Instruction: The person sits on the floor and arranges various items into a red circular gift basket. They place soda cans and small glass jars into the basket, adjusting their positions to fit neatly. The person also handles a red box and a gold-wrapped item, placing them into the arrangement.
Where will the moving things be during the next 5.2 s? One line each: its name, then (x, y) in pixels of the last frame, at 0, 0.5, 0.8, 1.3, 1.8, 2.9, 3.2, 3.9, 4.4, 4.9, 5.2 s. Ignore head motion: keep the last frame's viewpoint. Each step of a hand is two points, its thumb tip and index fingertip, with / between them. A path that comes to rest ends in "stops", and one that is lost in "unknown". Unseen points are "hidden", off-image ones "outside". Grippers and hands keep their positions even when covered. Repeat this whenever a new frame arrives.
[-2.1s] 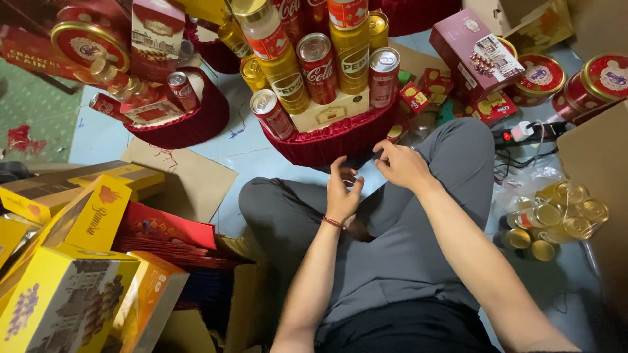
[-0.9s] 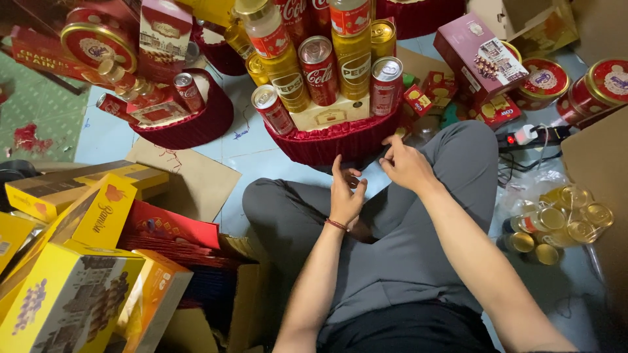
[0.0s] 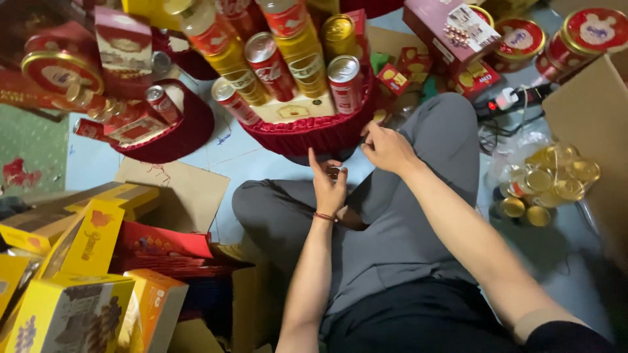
small blue-label jar with gold lid: (536, 216) (536, 216) (536, 216) (522, 213) (509, 207) (322, 196) (183, 152) (187, 60) stops
small blue-label jar with gold lid: (509, 208) (509, 208) (509, 208) (509, 208) (488, 200) (434, 195) (437, 215) (351, 46) outside (305, 2) (304, 2)
left hand: (343, 172)/(307, 150) (329, 170)/(298, 147) (331, 169)/(302, 147) (351, 175)/(330, 152) (350, 171)/(336, 150) (335, 210)/(317, 179) (220, 154)/(170, 138) (206, 70)/(172, 43) (213, 74)/(178, 45) (211, 79)/(179, 47) (215, 80)/(179, 48)
right hand: (365, 147)/(369, 141) (371, 159)/(371, 150) (476, 172)/(475, 165) (484, 209)/(503, 200) (467, 199)/(496, 200) (417, 196)/(427, 181) (435, 225)/(439, 205) (356, 68)/(371, 10) (306, 24)/outside (315, 39)/outside (301, 38)/outside

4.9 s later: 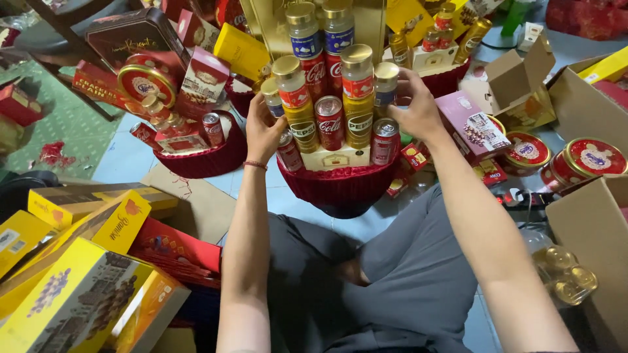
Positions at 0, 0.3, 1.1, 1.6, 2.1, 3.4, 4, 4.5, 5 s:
small glass jar with gold lid: hidden hidden hidden (461, 208) (498, 246) (516, 286) (515, 306) stops
left hand: (285, 119)/(269, 90) (287, 120)/(269, 90) (282, 125)/(250, 107) (380, 211)/(380, 193) (501, 296)/(511, 286) (461, 279)/(468, 275) (455, 282)/(461, 277) (455, 276)/(447, 276) (445, 271)/(443, 277)
right hand: (381, 110)/(391, 69) (371, 108)/(389, 70) (409, 121)/(431, 84) (516, 252)/(519, 237) (487, 255)/(488, 241) (493, 289)/(513, 272) (476, 270)/(476, 257) (543, 268)/(549, 264) (520, 266)/(525, 264)

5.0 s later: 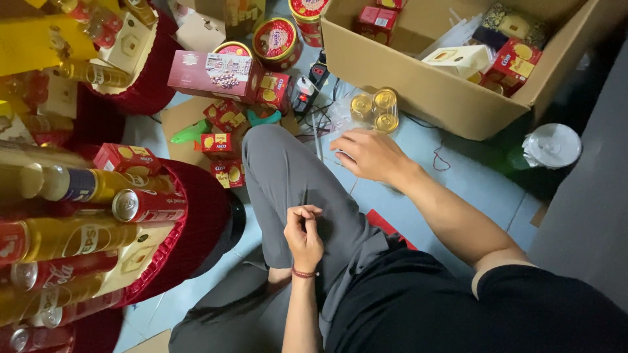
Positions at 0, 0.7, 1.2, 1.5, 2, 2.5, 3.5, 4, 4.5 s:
red velvet gift basket with cans and gold box: (147, 243) (147, 243) (147, 243) (147, 243) (147, 243) (153, 240) (163, 218) stops
left hand: (308, 213)/(311, 219) (311, 211)/(290, 187) (316, 207)/(311, 213) (292, 213)/(293, 215) (141, 310)/(114, 323) (140, 306)/(128, 294) (140, 301)/(134, 289) stops
right hand: (336, 154)/(337, 149) (326, 178)/(297, 162) (327, 181)/(299, 169) (312, 178)/(289, 169) (197, 208)/(186, 179) (198, 204)/(185, 179) unknown

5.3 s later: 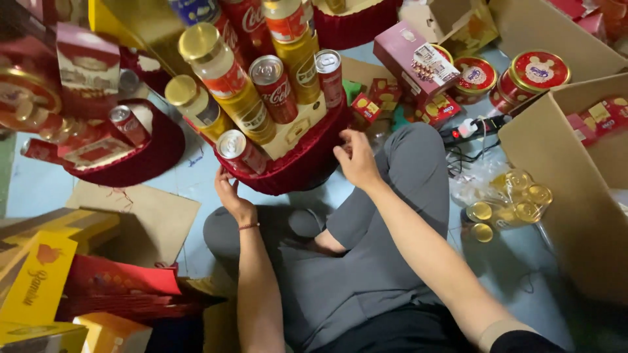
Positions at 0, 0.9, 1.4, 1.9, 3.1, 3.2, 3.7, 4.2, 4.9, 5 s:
red velvet gift basket with cans and gold box: (289, 132) (295, 143) (298, 145) (298, 140) (288, 146) stops
left hand: (223, 177)/(234, 170) (236, 183)/(246, 174) (242, 181)/(244, 169) (253, 185)/(263, 180) (255, 186)/(246, 170) (257, 184)/(241, 168) (257, 183)/(232, 167) (247, 186)/(229, 165) (259, 184)/(252, 167) (265, 186)/(263, 170)
right hand: (337, 150)/(343, 134) (340, 154)/(341, 141) (353, 144)/(352, 132) (360, 138)/(364, 128) (341, 170)/(343, 161) (326, 180)/(321, 175) (311, 176)/(305, 156) (337, 152)/(342, 130) (302, 210)/(293, 196) (297, 209)/(287, 192)

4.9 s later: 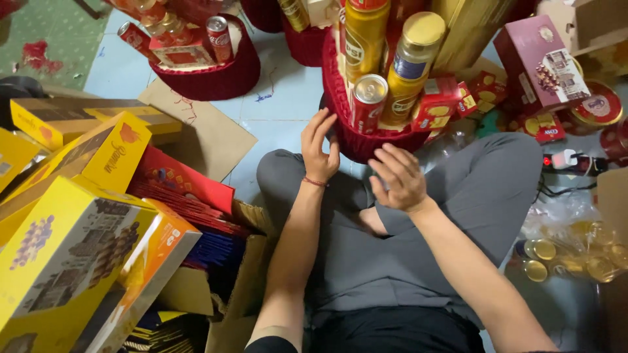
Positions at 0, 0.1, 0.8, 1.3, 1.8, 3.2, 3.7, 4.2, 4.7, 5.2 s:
left hand: (334, 134)/(336, 114) (340, 138)/(346, 121) (299, 128)/(280, 111) (302, 147)/(320, 143) (332, 141)/(346, 128) (307, 141)/(319, 133) (312, 130)/(295, 109) (300, 134)/(294, 108) (357, 156)/(355, 126) (316, 138)/(324, 129)
right hand: (372, 175)/(370, 158) (368, 173)/(365, 151) (408, 154)/(419, 137) (388, 172)/(396, 161) (466, 136)/(489, 118) (361, 187)/(361, 162) (423, 140)/(442, 117) (433, 140)/(449, 120) (417, 164)/(433, 152) (392, 152)/(406, 123)

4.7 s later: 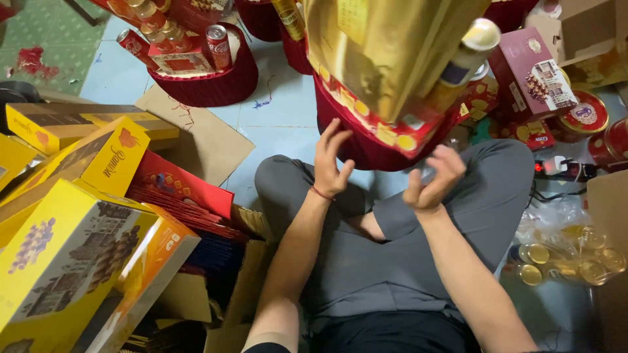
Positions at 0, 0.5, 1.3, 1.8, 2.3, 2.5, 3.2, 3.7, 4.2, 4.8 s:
left hand: (353, 162)/(351, 132) (313, 143)/(321, 135) (367, 173)/(370, 155) (298, 137)/(292, 118) (354, 171)/(365, 157) (303, 142)/(317, 136) (355, 165)/(361, 153) (300, 138)/(290, 120) (363, 179)/(365, 169) (294, 138)/(287, 123)
right hand: (412, 169)/(427, 158) (387, 157)/(400, 130) (372, 178)/(371, 158) (404, 150)/(430, 123) (362, 193)/(358, 182) (380, 169)/(387, 145) (363, 190)/(364, 173) (420, 147)/(441, 126) (373, 186)/(371, 178) (414, 150)/(437, 129)

